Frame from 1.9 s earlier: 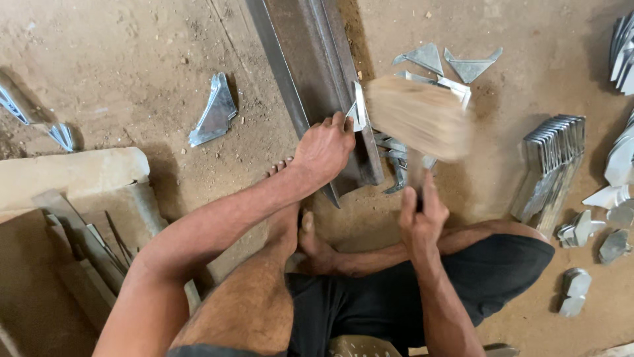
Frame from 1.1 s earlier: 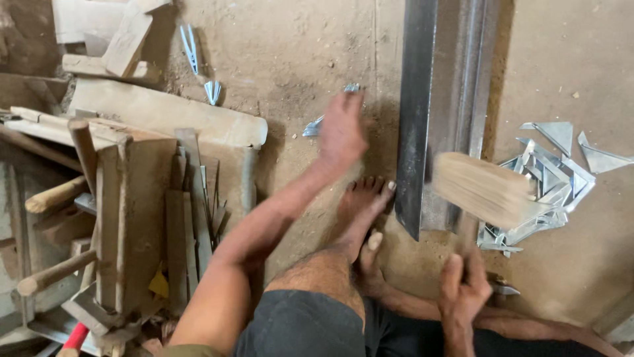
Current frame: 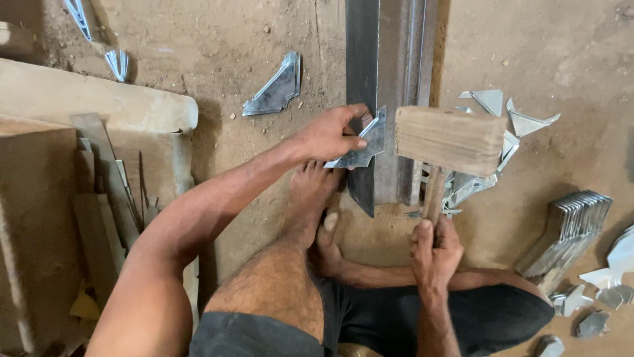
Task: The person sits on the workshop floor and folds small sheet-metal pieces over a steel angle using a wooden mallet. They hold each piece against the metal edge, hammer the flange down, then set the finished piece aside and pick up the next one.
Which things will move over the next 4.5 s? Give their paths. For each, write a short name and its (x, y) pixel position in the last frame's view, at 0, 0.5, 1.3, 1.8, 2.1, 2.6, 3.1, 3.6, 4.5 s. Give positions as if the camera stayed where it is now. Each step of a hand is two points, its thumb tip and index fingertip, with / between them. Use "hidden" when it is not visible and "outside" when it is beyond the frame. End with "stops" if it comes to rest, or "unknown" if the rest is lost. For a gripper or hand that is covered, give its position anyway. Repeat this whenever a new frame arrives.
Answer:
wooden mallet: (448, 144) (497, 142) (564, 248) (496, 135) (599, 237) (477, 141) (560, 164) (478, 141) (476, 158)
triangular sheet-metal piece: (365, 144) (365, 144) (369, 142) (368, 138) (368, 135) (369, 136) (399, 117) (399, 117) (389, 205)
left hand: (365, 145)/(369, 124) (362, 144)/(368, 120) (363, 145)/(364, 128) (366, 144)/(362, 132) (374, 140)/(360, 129) (375, 156)/(365, 150) (404, 101)/(406, 86) (400, 97)/(402, 90) (390, 199)/(393, 184)
right hand: (428, 224)/(425, 227) (448, 213)/(443, 216) (450, 245)/(441, 238) (456, 211)/(436, 225) (502, 260)/(470, 240) (438, 211)/(421, 223) (481, 232)/(496, 216) (450, 221)/(467, 205) (416, 212)/(408, 203)

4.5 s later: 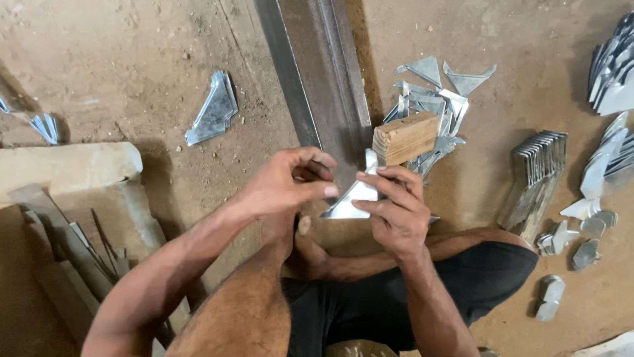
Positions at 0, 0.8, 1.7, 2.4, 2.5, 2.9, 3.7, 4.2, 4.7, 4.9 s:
wooden mallet: (406, 140) (450, 146) (526, 156) (442, 104) (547, 143) (519, 108) (485, 97) (422, 101) (451, 109) (414, 117)
triangular sheet-metal piece: (357, 196) (302, 122) (305, 121) (307, 120) (308, 120) (311, 119) (312, 117) (338, 114) (363, 112) (364, 112)
left hand: (337, 199)/(337, 183) (292, 118)/(288, 122) (294, 118)/(289, 122) (297, 118)/(295, 116) (297, 117)/(295, 114) (300, 117)/(288, 100) (313, 117)/(293, 101) (347, 123)/(362, 104) (343, 142)/(346, 130) (341, 143)/(344, 131)
right hand: (368, 203)/(354, 199) (398, 215)/(399, 213) (433, 225)/(423, 228) (411, 193)/(396, 202) (429, 194)/(401, 202) (452, 193)/(429, 200) (415, 170)/(389, 190) (412, 175)/(404, 177) (421, 183)/(414, 191) (421, 189)/(418, 188)

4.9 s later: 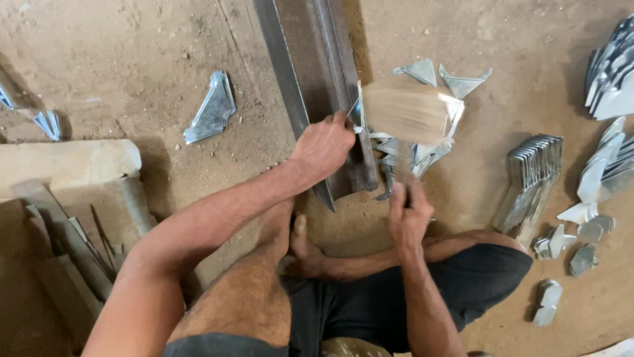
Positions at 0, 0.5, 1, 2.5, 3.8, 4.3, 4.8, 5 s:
wooden mallet: (406, 116) (424, 118) (398, 132) (385, 115) (500, 183) (385, 104) (415, 102) (368, 111)
triangular sheet-metal piece: (213, 112) (213, 112) (213, 112) (300, 140) (306, 137) (305, 134) (308, 129) (307, 129)
left hand: (334, 142)/(337, 130) (336, 143)/(338, 132) (270, 118)/(265, 95) (296, 139)/(297, 117) (299, 142)/(299, 123) (301, 138)/(296, 124) (306, 131)/(293, 131) (308, 133)/(295, 136)
right hand: (412, 188)/(410, 187) (406, 184)/(410, 176) (385, 200)/(387, 197) (379, 190)/(379, 192) (404, 216)/(400, 226) (387, 178)/(379, 194) (389, 181)/(375, 194) (373, 177)/(370, 194)

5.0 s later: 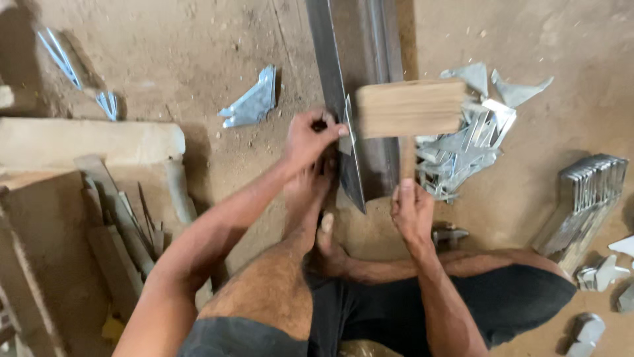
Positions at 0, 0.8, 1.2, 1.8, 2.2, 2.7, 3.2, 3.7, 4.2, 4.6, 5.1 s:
wooden mallet: (411, 113) (447, 109) (488, 118) (450, 136) (441, 150) (445, 150) (445, 131) (438, 128) (445, 114) (474, 106) (585, 114)
triangular sheet-metal piece: (347, 127) (385, 101) (389, 102) (394, 99) (373, 196) (336, 116) stops
left hand: (347, 131)/(334, 133) (377, 90)/(372, 75) (375, 86)/(371, 73) (377, 92)/(379, 83) (361, 216)/(362, 194) (327, 113)/(326, 113) (328, 111)/(322, 113) (331, 109)/(324, 113) (331, 108)/(325, 110) (332, 109)/(328, 111) (331, 107)/(323, 95)
right hand: (409, 182)/(403, 199) (436, 194)/(441, 177) (443, 200)/(456, 181) (435, 206)/(454, 188) (388, 207)/(377, 204) (419, 200)/(433, 196) (423, 214)/(429, 218) (424, 202)/(426, 209) (423, 196)/(422, 200) (434, 197)/(420, 211) (488, 208)/(459, 210)

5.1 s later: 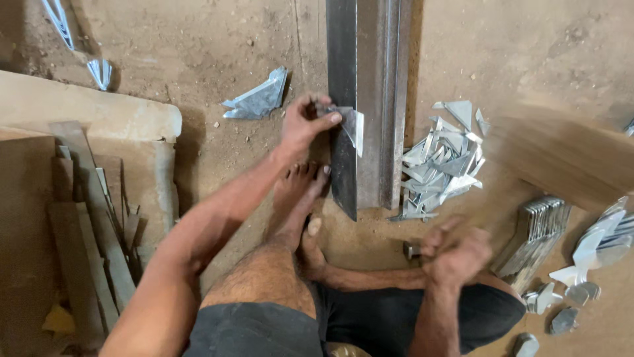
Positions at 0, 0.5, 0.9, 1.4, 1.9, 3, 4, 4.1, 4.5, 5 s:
wooden mallet: (560, 159) (532, 153) (480, 143) (450, 142) (478, 153) (401, 153) (405, 145) (416, 143) (420, 144) (394, 128)
triangular sheet-metal piece: (350, 125) (355, 125) (389, 121) (398, 134) (399, 132) hidden hidden hidden hidden hidden
triangular sheet-metal piece: (261, 97) (261, 97) (261, 97) (261, 97) (261, 97) (270, 91) (290, 102) (331, 128) (346, 142) (346, 148)
left hand: (341, 118)/(333, 105) (352, 127)/(338, 109) (373, 132)/(374, 118) (373, 155)/(377, 147) (370, 155)/(374, 147) (257, 106)/(258, 83) (282, 116)/(279, 94) (318, 132)/(318, 101) (344, 143)/(347, 125) (346, 141)/(351, 123)
right hand: (473, 229)/(445, 229) (444, 204)/(413, 212) (436, 200)/(419, 206) (437, 209)/(429, 216) (436, 211)/(429, 221) (385, 214)/(382, 219) (392, 209)/(386, 208) (399, 211)/(393, 211) (402, 209)/(398, 217) (406, 205)/(413, 204)

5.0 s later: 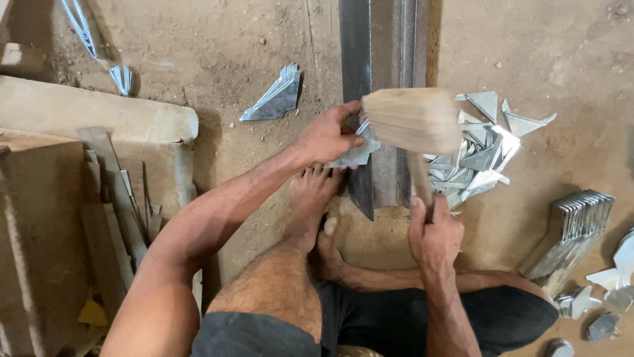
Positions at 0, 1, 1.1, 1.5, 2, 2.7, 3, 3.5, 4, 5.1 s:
wooden mallet: (412, 124) (445, 153) (444, 131) (548, 139) (459, 136) (558, 150) (523, 149) (471, 139) (448, 153) (486, 166)
triangular sheet-metal piece: (362, 147) (368, 139) (365, 140) (366, 135) (367, 134) (409, 118) (407, 118) (405, 116) hidden (359, 119)
left hand: (361, 140)/(366, 121) (360, 141)/(359, 126) (361, 139)/(360, 123) (363, 138)/(357, 126) (365, 132)/(352, 133) (400, 105)/(398, 88) (395, 102)/(395, 89) (393, 100)/(395, 93) (380, 209)/(386, 199) (348, 113)/(352, 113)
right hand: (425, 205)/(433, 203) (444, 219)/(429, 226) (431, 211)/(420, 222) (464, 210)/(444, 216) (438, 201)/(419, 211) (474, 219)/(483, 204) (457, 217)/(469, 204) (441, 216)/(458, 201) (412, 221)/(429, 203) (433, 219)/(436, 221)

